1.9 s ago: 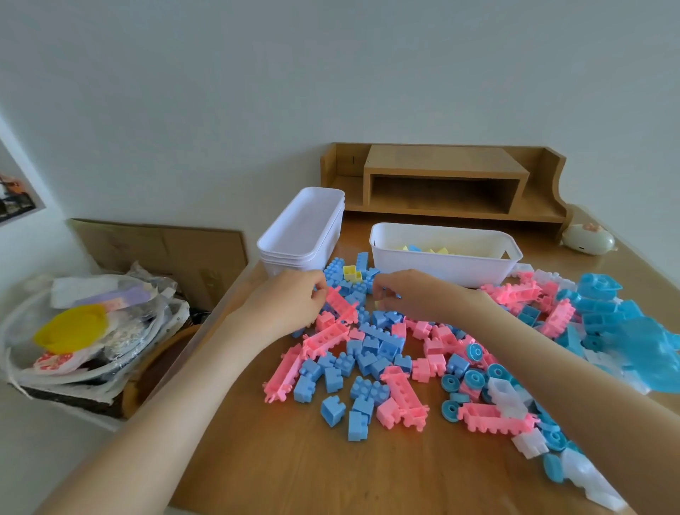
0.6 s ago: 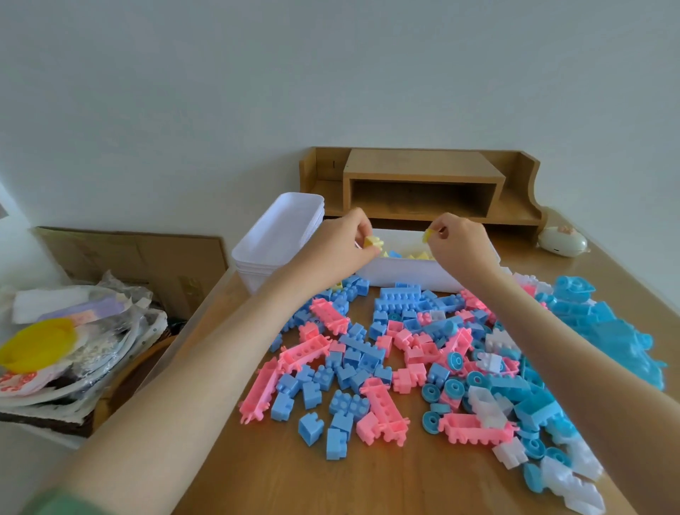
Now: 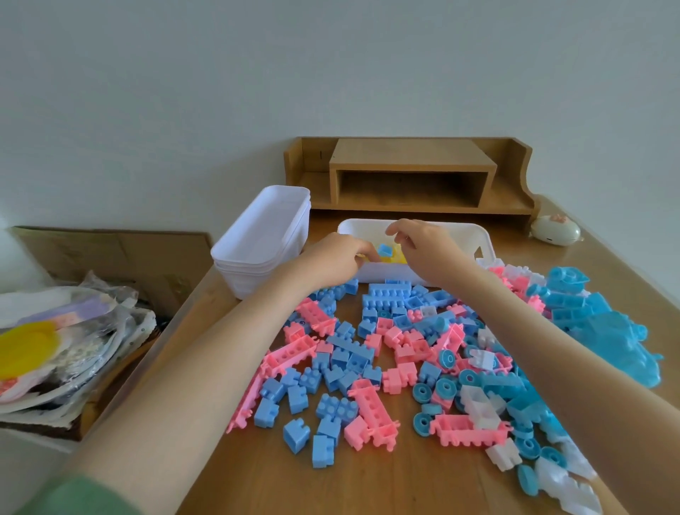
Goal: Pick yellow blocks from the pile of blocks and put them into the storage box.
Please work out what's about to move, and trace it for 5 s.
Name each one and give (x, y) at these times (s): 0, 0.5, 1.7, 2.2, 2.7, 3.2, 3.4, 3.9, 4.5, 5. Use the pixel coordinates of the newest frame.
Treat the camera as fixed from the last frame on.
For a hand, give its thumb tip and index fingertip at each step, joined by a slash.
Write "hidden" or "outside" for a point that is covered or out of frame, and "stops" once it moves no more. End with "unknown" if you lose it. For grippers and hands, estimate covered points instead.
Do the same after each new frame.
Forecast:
white storage box with yellow blocks: (414, 251) (416, 254) (402, 258) (402, 258) (402, 258) (402, 258) (402, 258) (402, 258) (419, 253) (419, 253)
yellow block: (318, 281) (318, 281) (318, 281) (322, 292) (318, 289) (325, 288) (335, 273) (363, 231) hidden hidden
yellow block: hidden hidden hidden hidden hidden hidden (334, 284) (381, 225) hidden hidden
left hand: (359, 256)/(380, 255) (356, 280)/(377, 275) (297, 285)/(329, 257) (311, 278)/(318, 280) (310, 279)/(314, 273) (331, 283)/(320, 281) (328, 284)/(318, 278) (366, 225)/(358, 219) (390, 280)/(378, 254) (389, 275)/(377, 250)
right hand: (403, 235)/(387, 224) (386, 257)/(379, 248) (338, 281)/(311, 260) (337, 286)/(327, 275) (327, 295)/(321, 275) (332, 291)/(320, 279) (337, 281)/(333, 277) (385, 226)/(384, 220) (436, 285)/(416, 267) (442, 289)/(415, 273)

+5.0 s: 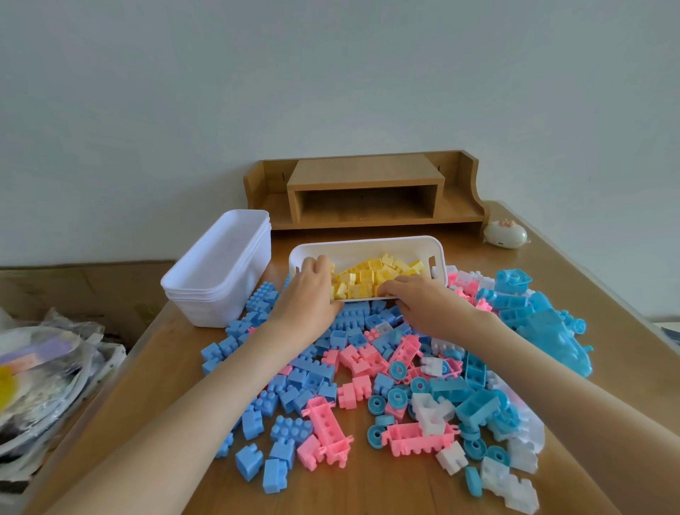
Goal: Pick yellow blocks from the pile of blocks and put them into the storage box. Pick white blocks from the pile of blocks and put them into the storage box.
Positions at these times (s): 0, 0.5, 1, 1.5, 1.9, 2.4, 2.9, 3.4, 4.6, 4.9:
white storage box with yellow blocks: (368, 268) (365, 260) (361, 250) (368, 233) (350, 245) stops
white storage box: (217, 253) (217, 253) (217, 253) (217, 253) (217, 253) (221, 249) (211, 242) (207, 201) (293, 172) (390, 188)
left hand: (345, 291)/(332, 267) (348, 279)/(348, 262) (341, 254)/(345, 242) (341, 246)/(355, 232) (302, 244)/(312, 219) (171, 302)/(198, 290) (171, 285)/(183, 284) (190, 283)/(182, 278) (251, 243)/(254, 206) (344, 257)/(351, 234)
right hand: (399, 300)/(373, 286) (388, 290)/(372, 281) (397, 259)/(388, 250) (403, 247)/(389, 237) (337, 257)/(325, 230) (212, 288)/(201, 283) (214, 290)/(203, 278) (214, 267)/(209, 264) (272, 237)/(273, 229) (372, 236)/(370, 232)

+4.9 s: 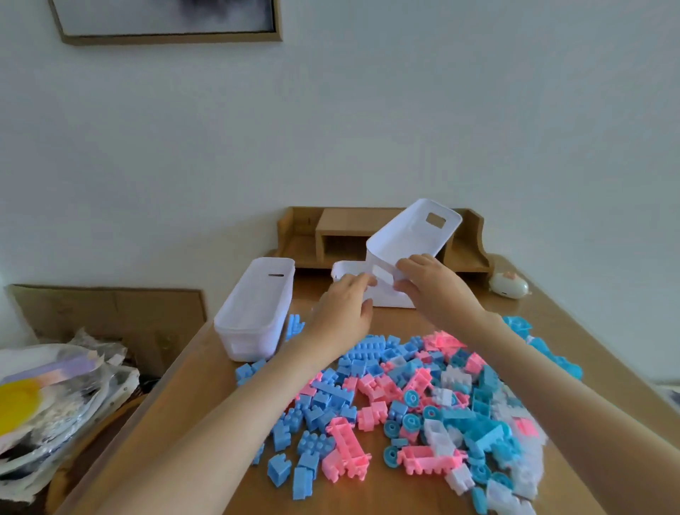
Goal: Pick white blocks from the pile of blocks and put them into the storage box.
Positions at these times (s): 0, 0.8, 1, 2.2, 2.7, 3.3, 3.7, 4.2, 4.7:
white storage box: (412, 240) (462, 265) (431, 283) (402, 304) (386, 310) stops
white block: hidden hidden hidden (460, 379) (460, 379) (458, 382) (457, 383) (455, 373) (468, 406)
left hand: (372, 294)/(378, 275) (449, 299)/(411, 256) (392, 257)/(377, 262) (375, 338)/(378, 322) (375, 333)/(379, 320) (454, 400)/(460, 383) (452, 396)/(451, 380) (419, 386)/(435, 402) (451, 453)/(438, 431)
right hand: (396, 278)/(394, 275) (435, 284)/(437, 286) (398, 286)/(384, 276) (419, 318)/(402, 309) (423, 303)/(411, 283) (452, 366)/(445, 366) (458, 373)/(438, 366) (463, 360)/(444, 354) (470, 416)/(433, 398)

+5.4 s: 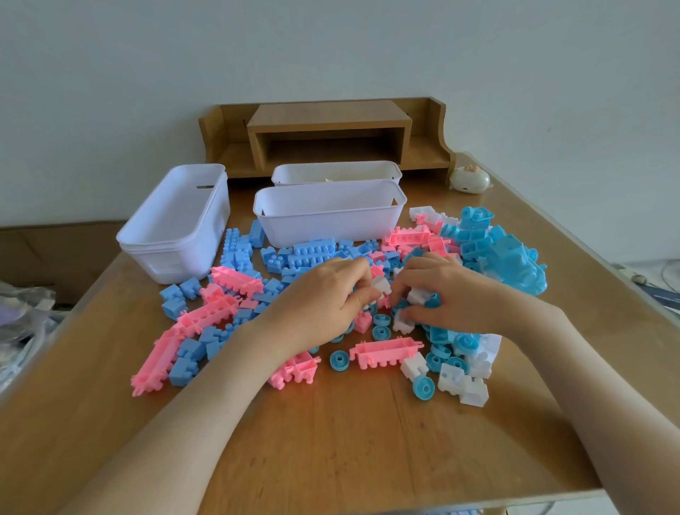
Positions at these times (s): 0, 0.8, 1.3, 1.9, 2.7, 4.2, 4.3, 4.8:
long white block: (380, 287) (337, 206) hidden hidden hidden hidden hidden hidden
white block: (416, 297) (401, 206) hidden hidden hidden hidden hidden hidden
white block: hidden (401, 275) hidden hidden (389, 241) hidden hidden hidden
left hand: (380, 288)/(365, 289) (337, 202)/(338, 187) (323, 199)/(316, 182) (349, 251)/(360, 249) (339, 248)/(348, 248) (285, 206)/(289, 199) (269, 222)/(276, 216) (240, 309)/(249, 270)
right hand: (395, 312)/(389, 305) (379, 205)/(371, 205) (332, 200)/(345, 188) (390, 259)/(383, 257) (394, 230)/(374, 223) (365, 192)/(354, 182) (355, 212)/(341, 203) (286, 314)/(272, 300)

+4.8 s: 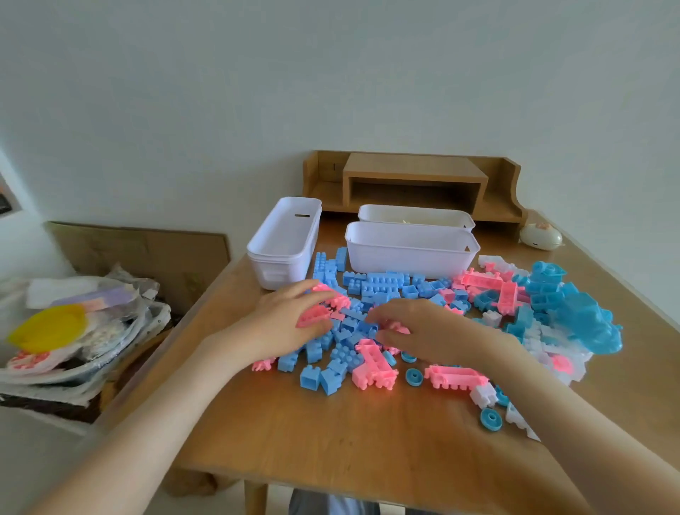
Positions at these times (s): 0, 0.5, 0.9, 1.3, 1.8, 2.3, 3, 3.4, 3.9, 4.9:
white block: (483, 395) (483, 395) (483, 395) (486, 386) (481, 375) (482, 390) hidden hidden hidden hidden
long white block: (521, 420) (521, 420) (521, 420) (521, 420) (532, 416) (518, 398) (526, 387) (511, 380) hidden hidden
left hand: (334, 319)/(342, 288) (333, 305)/(322, 270) (451, 351)/(466, 315) (487, 391)/(495, 373) (494, 385)/(482, 367) (484, 389)/(478, 380) (473, 361)/(472, 362) (481, 368)/(472, 368) (478, 358)/(469, 361) (480, 350)/(472, 340)
right hand: (372, 329)/(359, 316) (409, 336)/(394, 321) (501, 358)/(490, 333) (521, 402)/(514, 369) (511, 427)/(514, 394) (507, 406)/(496, 386) (531, 376)/(504, 371) (509, 375)/(499, 379) (482, 368)/(474, 357) (497, 351)/(502, 347)

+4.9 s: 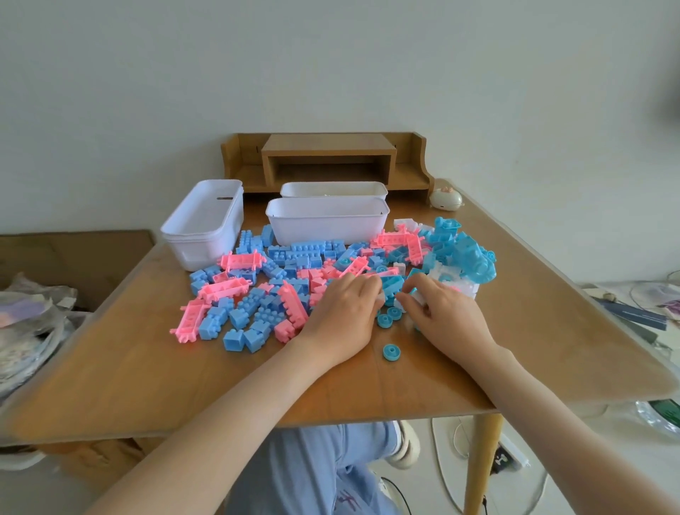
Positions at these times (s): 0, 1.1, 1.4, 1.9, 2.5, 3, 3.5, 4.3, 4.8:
left hand: (384, 291)/(379, 286) (311, 188)/(314, 187) (309, 200)/(316, 199) (308, 228)/(310, 227) (271, 186)/(284, 201) (298, 195)/(307, 210) (355, 242)/(357, 234) (402, 266)/(403, 265) (405, 269)/(400, 278)
right hand: (398, 291)/(404, 289) (350, 193)/(351, 197) (335, 201)/(338, 201) (351, 218)/(352, 217) (341, 225)/(355, 203) (344, 229)/(345, 199) (409, 236)/(394, 227) (425, 247)/(409, 240) (424, 241)/(413, 257)

